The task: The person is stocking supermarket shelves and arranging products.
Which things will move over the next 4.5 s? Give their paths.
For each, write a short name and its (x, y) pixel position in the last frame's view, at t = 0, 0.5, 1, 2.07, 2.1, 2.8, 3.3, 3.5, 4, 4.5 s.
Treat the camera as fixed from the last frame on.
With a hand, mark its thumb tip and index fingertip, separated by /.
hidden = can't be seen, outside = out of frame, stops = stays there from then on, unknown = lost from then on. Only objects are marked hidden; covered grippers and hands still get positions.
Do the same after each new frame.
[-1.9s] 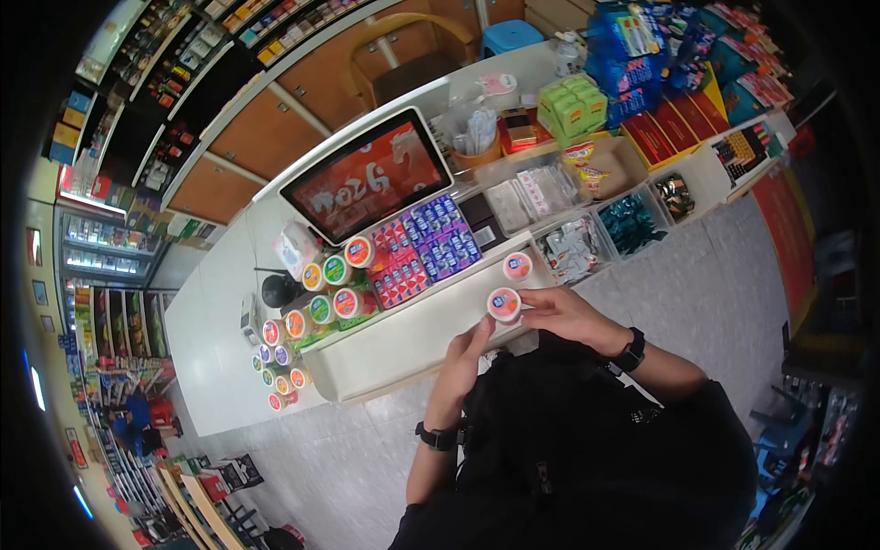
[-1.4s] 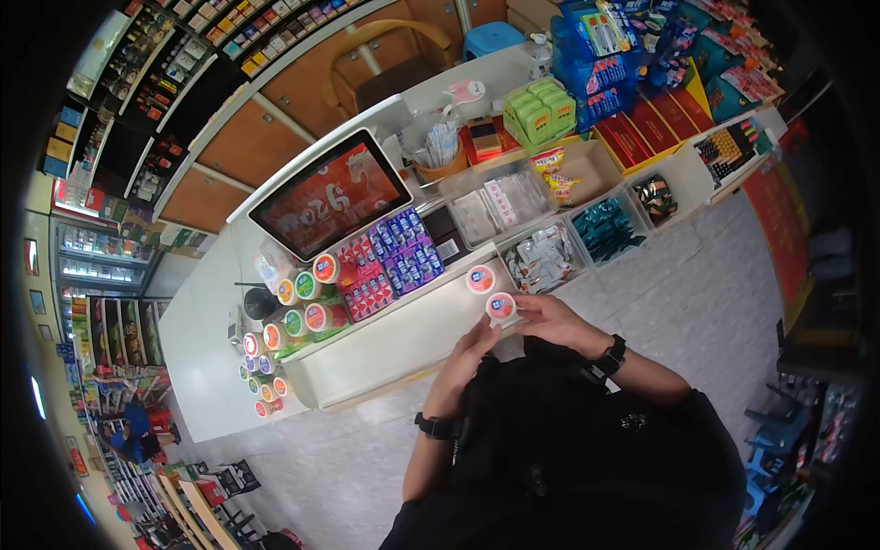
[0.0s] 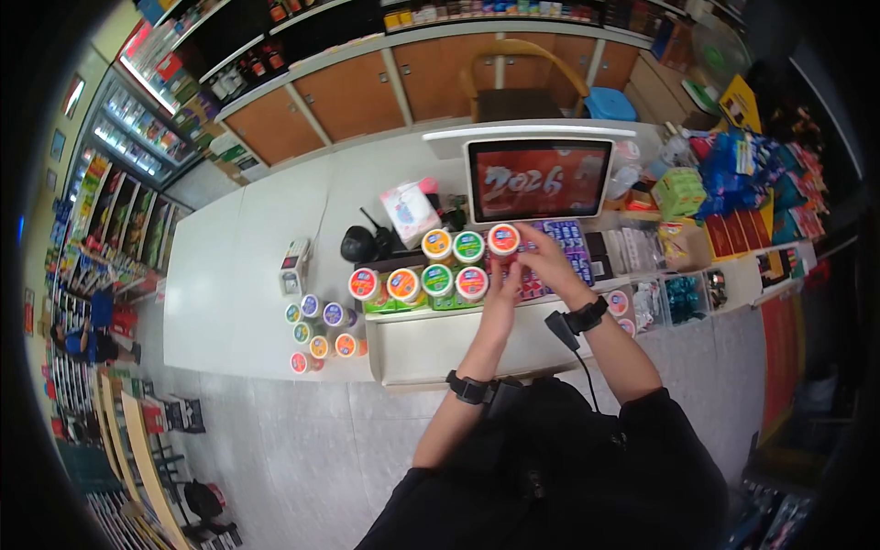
red-lidded gum bottle: (503, 242) (561, 302) (586, 316) stops
coral-lidded gum bottle: (472, 283) (472, 283) (472, 283) (471, 283) (473, 283) (572, 342) (592, 342) (592, 341) hidden hidden
left hand: (515, 259)/(504, 253) (544, 295)/(546, 296) (590, 299)/(586, 312) (456, 290)/(459, 282) (457, 290)/(460, 281) (560, 337)/(559, 338) (589, 342)/(586, 339) (586, 342)/(582, 340) (486, 306)/(482, 300) (465, 259)/(467, 252)
right hand: (519, 254)/(509, 217) (585, 326)/(582, 286) (589, 335)/(596, 302) (490, 321)/(489, 271) (490, 321)/(488, 273) (591, 361)/(586, 334) (599, 359)/(602, 336) (599, 359)/(601, 337) (570, 322)/(571, 296) (480, 273)/(477, 233)

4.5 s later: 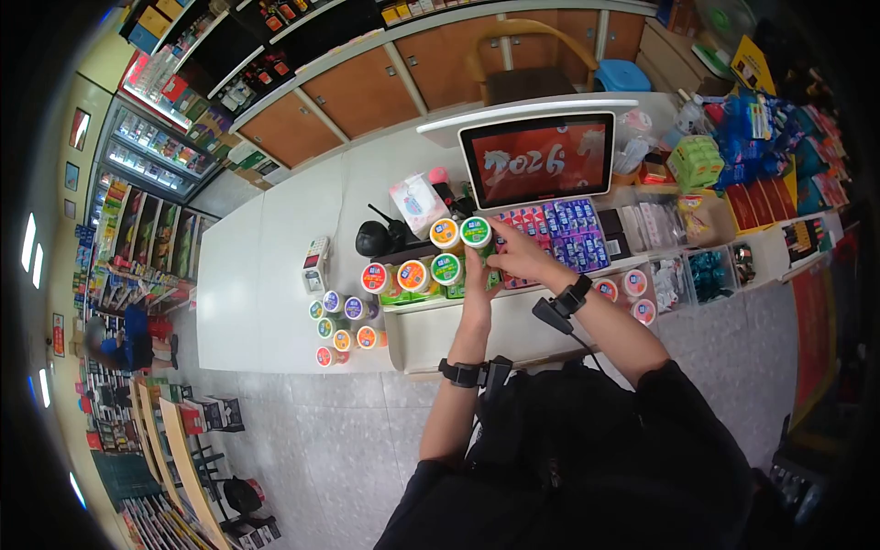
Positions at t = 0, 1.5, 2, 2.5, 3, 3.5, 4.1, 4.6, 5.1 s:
green-lidded gum bottle: (476, 234) (570, 302) stops
green-lidded gum bottle: (447, 269) (447, 269) (447, 269) (461, 288) (554, 335) (575, 334) stops
orange-lidded gum bottle: (413, 276) (413, 276) (413, 276) (413, 276) (413, 276) (413, 276) (413, 276) (413, 276) (434, 304)
left hand: (468, 247)/(475, 239) (524, 308)/(526, 300) (441, 302)/(438, 288) (443, 306)/(448, 287) (545, 340)/(543, 328) (567, 335)/(562, 324) (526, 336)/(526, 330) (414, 314)/(406, 299) (428, 325)/(419, 296)
right hand: (487, 259)/(483, 219) (587, 339)/(581, 302) (480, 304)/(469, 255) (483, 317)/(476, 270) (571, 362)/(562, 329) (586, 362)/(584, 322) (575, 357)/(580, 329) (445, 305)/(452, 264) (458, 334)/(451, 286)

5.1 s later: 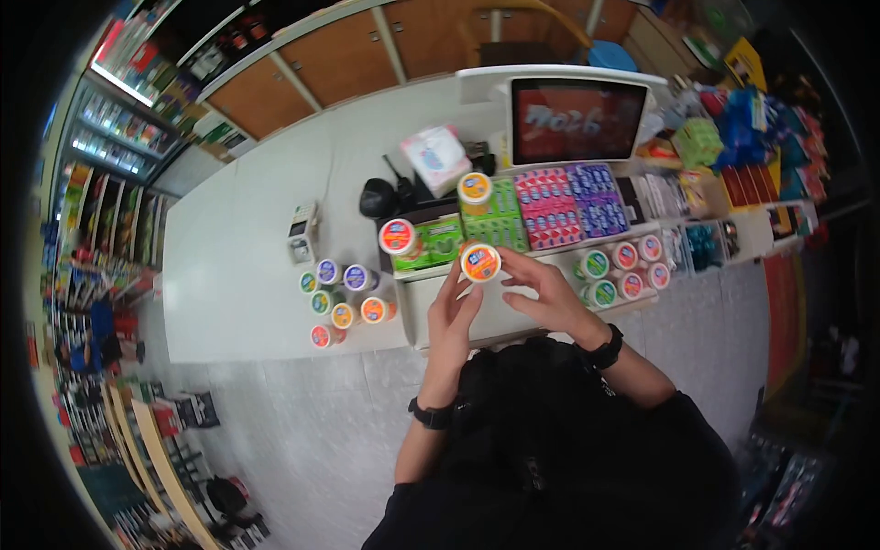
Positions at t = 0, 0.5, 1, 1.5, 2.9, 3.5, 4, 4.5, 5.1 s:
orange-lidded gum bottle: (480, 263) (560, 277) stops
yellow-lidded gum bottle: (474, 190) (474, 190) (474, 190) (474, 190) (570, 306) stops
red-lidded gum bottle: (399, 238) (399, 238) (399, 238) (399, 238) (399, 238) (399, 238) (401, 239) (476, 272) (524, 283)
left hand: (480, 285)/(457, 255) (567, 290)/(547, 272) (550, 268)/(544, 268) (472, 202)/(456, 195) (564, 294)/(566, 293) (425, 283)/(440, 294) (381, 252)/(382, 239) (463, 288)/(459, 268) (523, 286)/(511, 278)
right hand: (508, 296)/(498, 243) (572, 299)/(568, 263) (576, 295)/(583, 264) (512, 217)/(510, 178) (587, 327)/(575, 299) (534, 294)/(527, 258) (414, 264)/(413, 218) (501, 314)/(499, 263) (536, 309)/(531, 276)

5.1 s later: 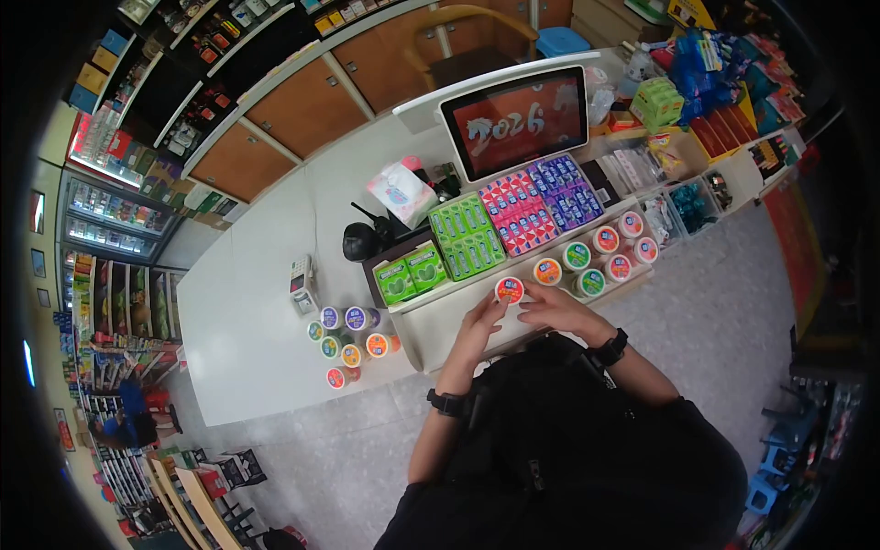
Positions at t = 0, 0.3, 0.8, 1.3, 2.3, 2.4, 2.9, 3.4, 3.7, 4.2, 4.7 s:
orange-lidded gum bottle: (380, 345) (380, 345) (380, 345) (380, 345) (410, 345) (440, 337) (520, 323) stops
left hand: (503, 296)/(496, 289) (507, 297)/(497, 289) (441, 342)/(447, 341) (360, 359)/(367, 356) (393, 349)/(404, 340) (423, 340)/(432, 336) (513, 319)/(512, 320) (496, 319)/(498, 319) (433, 334)/(447, 334) (361, 361)/(368, 359) (350, 358)/(350, 355)
right hand: (522, 314)/(513, 284) (528, 319)/(516, 286) (512, 322)/(507, 295) (378, 359)/(381, 333) (431, 371)/(416, 325) (461, 363)/(449, 319) (531, 347)/(531, 306) (531, 344)/(535, 307) (494, 347)/(496, 317) (385, 370)/(376, 343) (355, 371)/(355, 342)

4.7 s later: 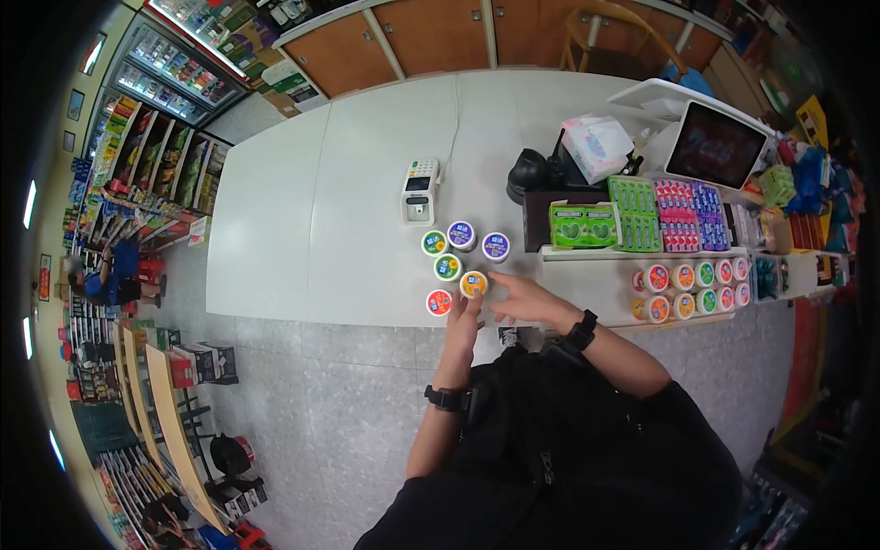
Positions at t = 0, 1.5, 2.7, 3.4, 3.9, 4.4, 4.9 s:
yellow-lidded gum bottle: (473, 285) (623, 284) stops
red-lidded gum bottle: (439, 302) (439, 302) (439, 302) (440, 302) (458, 299) (596, 298) (629, 309)
left hand: (477, 288)/(460, 285) (629, 288)/(612, 275) (483, 303)/(478, 301) (409, 298)/(423, 301) (432, 297)/(445, 301) (598, 291)/(584, 297) (630, 287)/(615, 306)
right hand: (493, 305)/(490, 272) (650, 316)/(642, 279) (572, 302)/(565, 275) (463, 317)/(451, 289) (487, 319)/(464, 277) (621, 326)/(617, 281) (649, 336)/(641, 306)

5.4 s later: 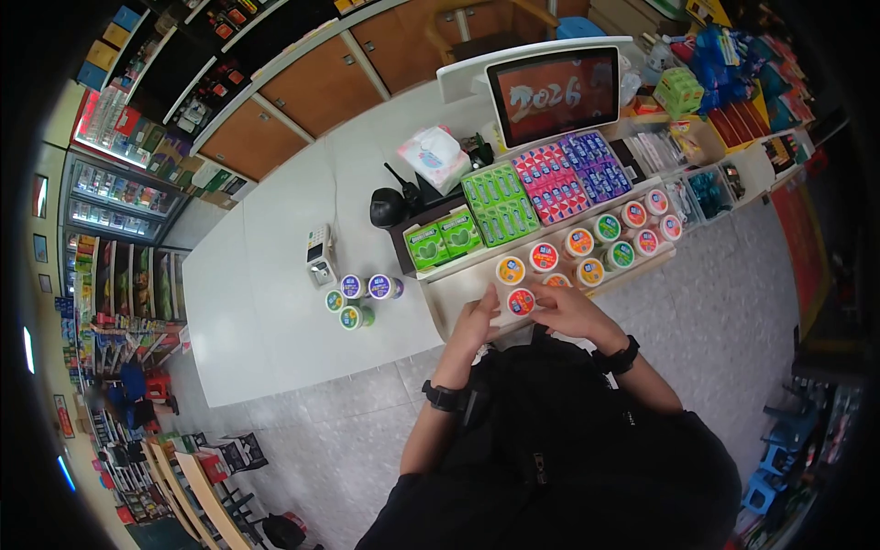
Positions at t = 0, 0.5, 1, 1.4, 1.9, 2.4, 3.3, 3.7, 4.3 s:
green-and-yellow-lidded gum bottle: (353, 318) (353, 318) (353, 318) (353, 318) (353, 318) (351, 317) (425, 309) (472, 288) (470, 282)
left hand: (492, 282)/(495, 298) (487, 265)/(492, 269) (492, 274)/(499, 288) (477, 288)/(479, 294) (349, 330)/(364, 332) (318, 323)/(344, 318) (392, 312)/(414, 295) (452, 277)/(464, 271) (426, 286)/(442, 285)
right hand: (533, 315)/(521, 294) (522, 304)/(518, 291) (533, 313)/(533, 305) (535, 312)/(531, 306) (410, 327)/(408, 312) (347, 340)/(352, 310) (444, 346)/(446, 302) (477, 324)/(481, 291) (478, 331)/(480, 315)

